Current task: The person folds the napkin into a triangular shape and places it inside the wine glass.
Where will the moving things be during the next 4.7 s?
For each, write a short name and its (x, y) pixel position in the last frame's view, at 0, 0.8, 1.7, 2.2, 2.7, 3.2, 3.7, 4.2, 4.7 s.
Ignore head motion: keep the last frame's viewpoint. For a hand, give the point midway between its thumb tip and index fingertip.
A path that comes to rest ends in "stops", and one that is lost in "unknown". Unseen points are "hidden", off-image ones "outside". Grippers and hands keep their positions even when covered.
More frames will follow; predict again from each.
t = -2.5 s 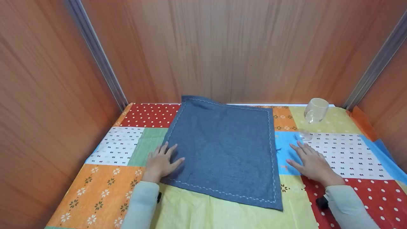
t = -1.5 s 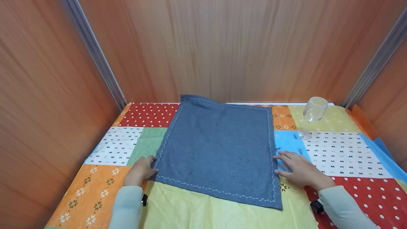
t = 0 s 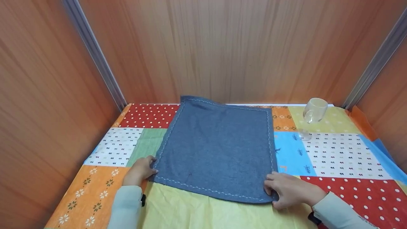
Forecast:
blue-gray cloth napkin: (219, 150) (218, 148) (212, 144) (211, 143) stops
right hand: (269, 201) (254, 164) (232, 134) (220, 132) (226, 141) (250, 143) (244, 135) (254, 135) (272, 138)

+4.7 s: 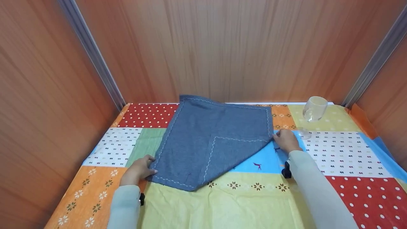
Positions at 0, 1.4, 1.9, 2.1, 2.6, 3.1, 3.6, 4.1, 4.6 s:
blue-gray cloth napkin: (210, 141) (214, 141) (218, 142) (219, 142) (219, 142) (218, 142) (218, 142) (221, 143) (225, 145)
left hand: (152, 166) (153, 162) (152, 156) (151, 154) (147, 153) (147, 162) (148, 163) (148, 161) (149, 160)
right hand: (271, 137) (277, 146) (279, 153) (280, 157) (281, 162) (288, 150) (286, 149) (288, 156) (295, 165)

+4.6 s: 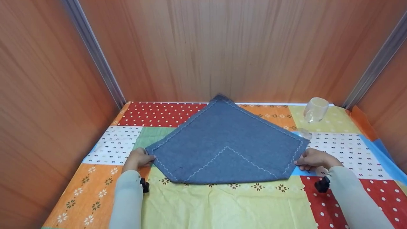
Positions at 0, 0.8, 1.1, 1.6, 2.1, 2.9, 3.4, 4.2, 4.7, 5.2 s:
blue-gray cloth napkin: (225, 144) (233, 146) (236, 147) (237, 147) (237, 147) (237, 147) (237, 147) (236, 140) stops
left hand: (149, 158) (156, 156) stops
right hand: (295, 165) (304, 172) (308, 173) (310, 174) (287, 162) (248, 156) (247, 156) (244, 125) (247, 133) (261, 142)

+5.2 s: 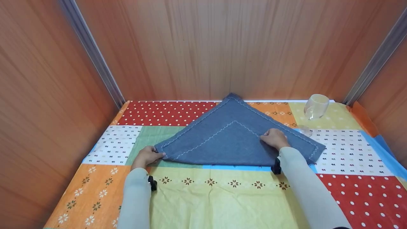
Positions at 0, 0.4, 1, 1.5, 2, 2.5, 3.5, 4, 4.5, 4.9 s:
blue-gray cloth napkin: (237, 137) (236, 136) (236, 136) (236, 137) (236, 137) (236, 141) (238, 153) stops
left hand: (158, 156) (158, 156) (158, 156) (158, 156) (157, 155) (155, 161) (153, 169) (156, 162) stops
right hand: (262, 140) (261, 130) (271, 140) (292, 151) (294, 154) (296, 161) (300, 169) (288, 162) (270, 149) (258, 143)

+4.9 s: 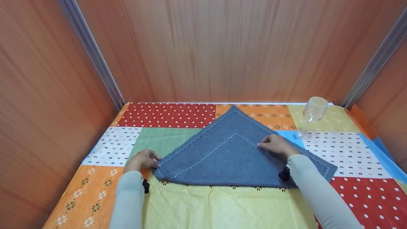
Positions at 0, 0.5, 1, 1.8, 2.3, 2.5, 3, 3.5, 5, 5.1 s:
blue-gray cloth napkin: (238, 155) (238, 155) (238, 150) (238, 149) (238, 148) (238, 149) (237, 149) (237, 151) (241, 165) (241, 165)
left hand: (156, 164) (156, 164) (156, 164) (156, 165) (156, 164) (156, 164) (156, 165) (155, 167) (157, 175) (157, 175)
right hand: (257, 145) (250, 142) (252, 126) (264, 140) (262, 135) (264, 137) (281, 142) (285, 146) (277, 147) (271, 144)

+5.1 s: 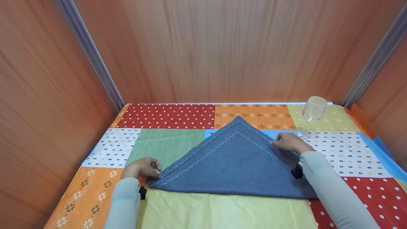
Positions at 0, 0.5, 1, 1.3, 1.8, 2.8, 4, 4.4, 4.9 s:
left hand: (156, 176) (156, 176) (156, 177) (156, 175) (158, 174) (155, 173) (191, 167) (215, 179) (233, 182)
right hand: (270, 145) (252, 143) (251, 135) (251, 126) (254, 133) (266, 136) (270, 141) stops

